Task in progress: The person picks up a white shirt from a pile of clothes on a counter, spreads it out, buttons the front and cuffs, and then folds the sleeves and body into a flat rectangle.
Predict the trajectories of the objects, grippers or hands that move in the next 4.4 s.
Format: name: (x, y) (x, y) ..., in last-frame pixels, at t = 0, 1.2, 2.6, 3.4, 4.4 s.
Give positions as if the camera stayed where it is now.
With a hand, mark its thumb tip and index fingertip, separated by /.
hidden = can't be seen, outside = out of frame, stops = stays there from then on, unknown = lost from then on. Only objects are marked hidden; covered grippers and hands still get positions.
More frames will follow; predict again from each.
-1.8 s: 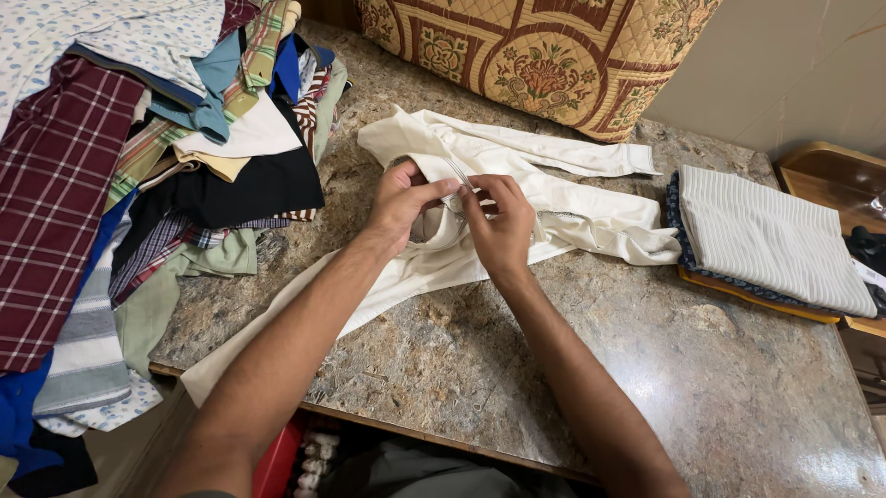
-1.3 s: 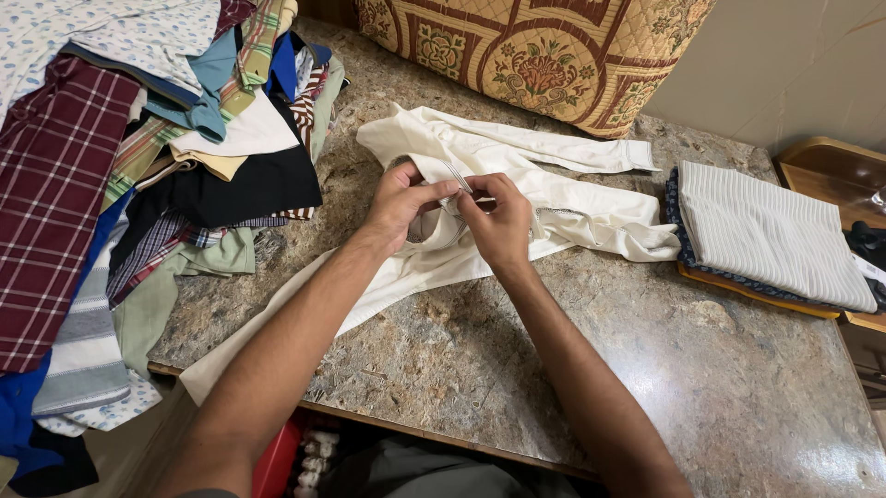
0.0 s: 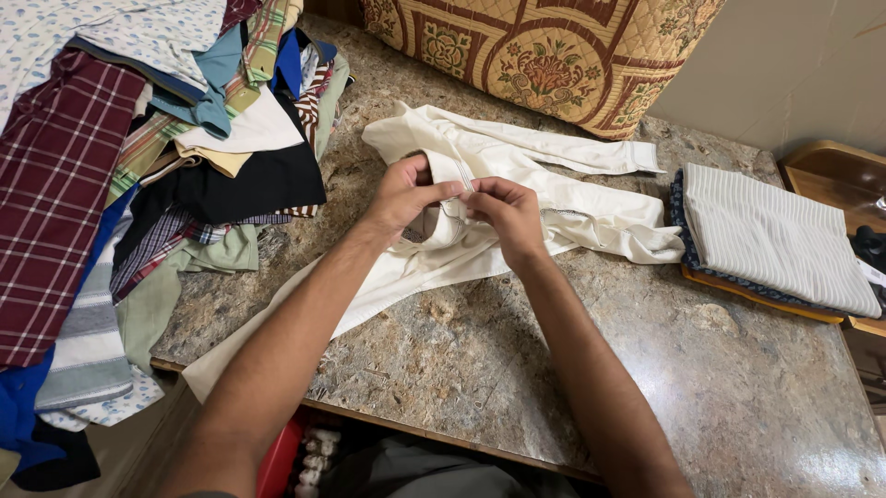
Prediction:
right hand: (469, 196)/(466, 192) (477, 179)/(485, 180) (463, 191)/(467, 183) (465, 195)/(460, 190) (466, 197)/(469, 198)

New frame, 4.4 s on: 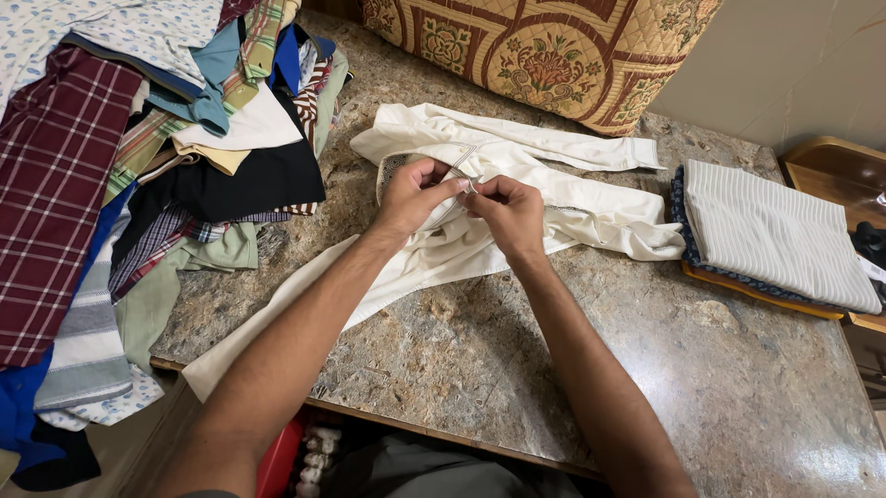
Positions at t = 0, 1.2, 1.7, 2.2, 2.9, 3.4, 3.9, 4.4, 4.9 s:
white long-sleeved shirt: (462, 212) (460, 213) (467, 207) (460, 277) (454, 281) (473, 275) (506, 278) (522, 264) (516, 269)
left hand: (463, 184)/(463, 177) (451, 178)/(456, 171) (399, 146)/(406, 138) (471, 162)/(480, 164) (408, 152)/(412, 154) (396, 138)/(377, 119) (391, 128)/(388, 123) (424, 146)/(406, 105) (296, 218)/(293, 223)
right hand: (468, 194)/(470, 195) (466, 192)/(461, 200) (514, 220)/(534, 225) (474, 271)/(473, 235) (548, 200)/(559, 189) (642, 178)/(650, 177) (783, 228)/(804, 223) (650, 223)/(667, 202) (593, 241)/(609, 221)

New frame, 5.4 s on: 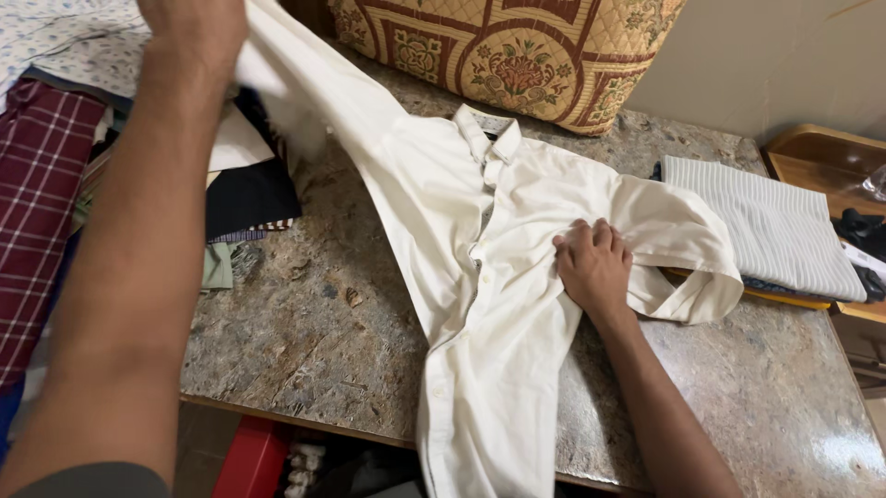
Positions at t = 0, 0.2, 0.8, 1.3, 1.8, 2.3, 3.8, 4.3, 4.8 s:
white long-sleeved shirt: (485, 263) (479, 266) (478, 265) (474, 263) (477, 258) (473, 242) (481, 233) (485, 244) (482, 254)
left hand: (240, 9)/outside (280, 55)/(258, 50) (424, 217)/(412, 180) (425, 226)/(412, 183) (406, 111)/(392, 114) (412, 106)/(411, 100) (416, 142)/(406, 116) (379, 154)/(374, 156) (396, 208)/(377, 224)
right hand: (560, 243)/(579, 223) (587, 242)/(597, 231) (748, 271)/(740, 269) (804, 216)/(810, 208) (617, 148)/(611, 148) (569, 137)/(570, 140) (584, 179)/(602, 170) (635, 219)/(622, 237) (582, 261)/(603, 272)

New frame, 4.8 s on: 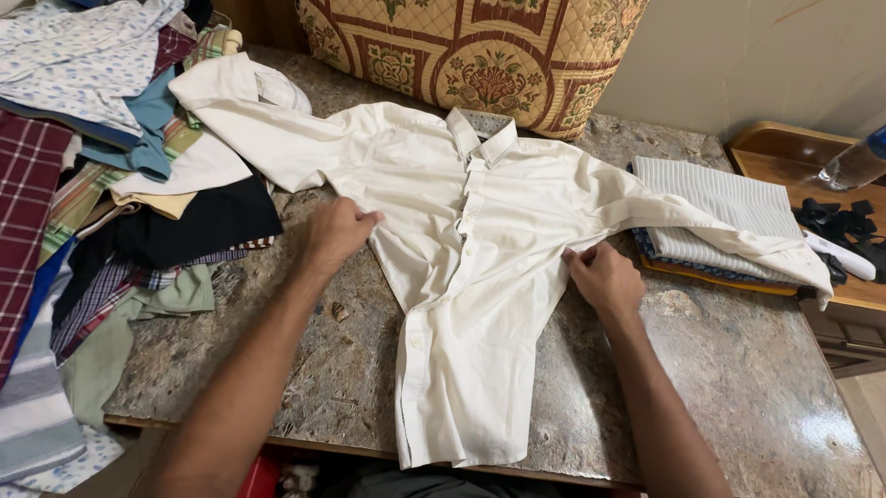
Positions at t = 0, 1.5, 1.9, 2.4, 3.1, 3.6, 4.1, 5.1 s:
white long-sleeved shirt: (468, 256) (469, 246) (478, 249) (474, 232) (463, 231) (466, 225) (462, 240) (462, 248)
left hand: (379, 215)/(361, 233) (340, 181)/(350, 190) (342, 211)/(348, 213) (312, 179)/(321, 183) (319, 180)/(329, 179) (308, 172)/(315, 180) (322, 195)/(325, 200) (291, 291)/(322, 279)
right hand: (567, 257)/(588, 267) (585, 251)/(586, 238) (585, 249)/(587, 246) (618, 241)/(620, 228) (619, 230)/(616, 227) (629, 233)/(618, 239) (612, 237)/(605, 242) (611, 328)/(597, 315)

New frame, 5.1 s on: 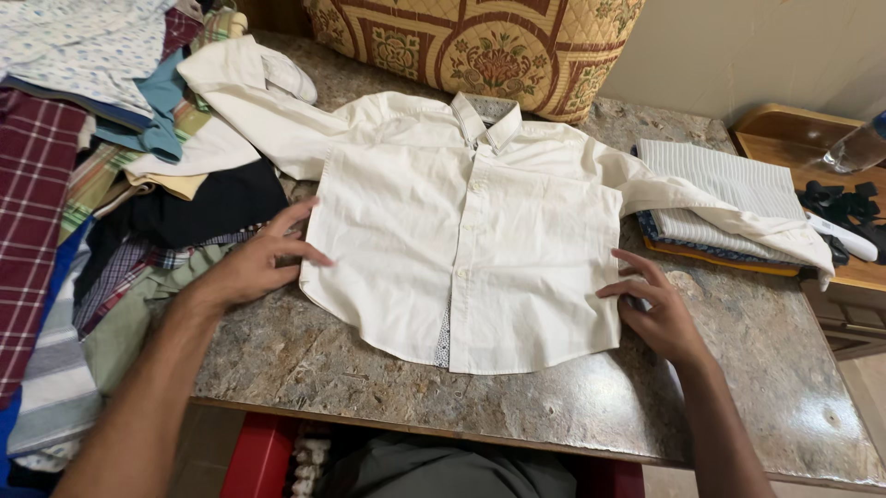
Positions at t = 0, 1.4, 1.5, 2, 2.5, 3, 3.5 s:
white long-sleeved shirt: (468, 232) (469, 213) stops
left hand: (299, 276)/(330, 263) (339, 183)/(342, 178) (335, 198)/(331, 194) (332, 220)/(313, 205) (440, 173)/(436, 170) (434, 149)/(431, 146) (437, 160)/(432, 150)
right hand: (615, 311)/(601, 298) (636, 245)/(633, 252) (628, 261)/(624, 263) (614, 286)/(614, 266) (503, 166)/(515, 177) (509, 164)/(520, 150) (509, 165)/(517, 160)

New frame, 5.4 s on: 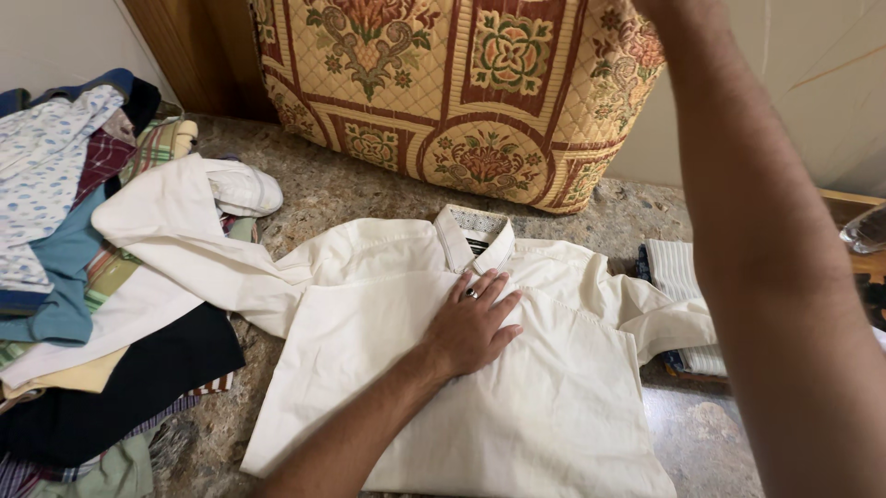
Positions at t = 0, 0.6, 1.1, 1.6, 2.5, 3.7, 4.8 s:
white long-sleeved shirt: (457, 353) (456, 373) (454, 380) (455, 391) (469, 401) (469, 390) (465, 397)
left hand: (518, 331)/(516, 293) (415, 303)/(418, 285) (273, 326)/(242, 305) (169, 268)/(124, 285) (214, 197)/(146, 167) (329, 376)/(329, 363) (298, 359)/(294, 358)
right hand: outside (460, 241)/(460, 227) (389, 361)/(403, 304) (322, 431)/(330, 355) (337, 391)/(351, 340) (472, 338)/(474, 327) (628, 464)/(599, 427)

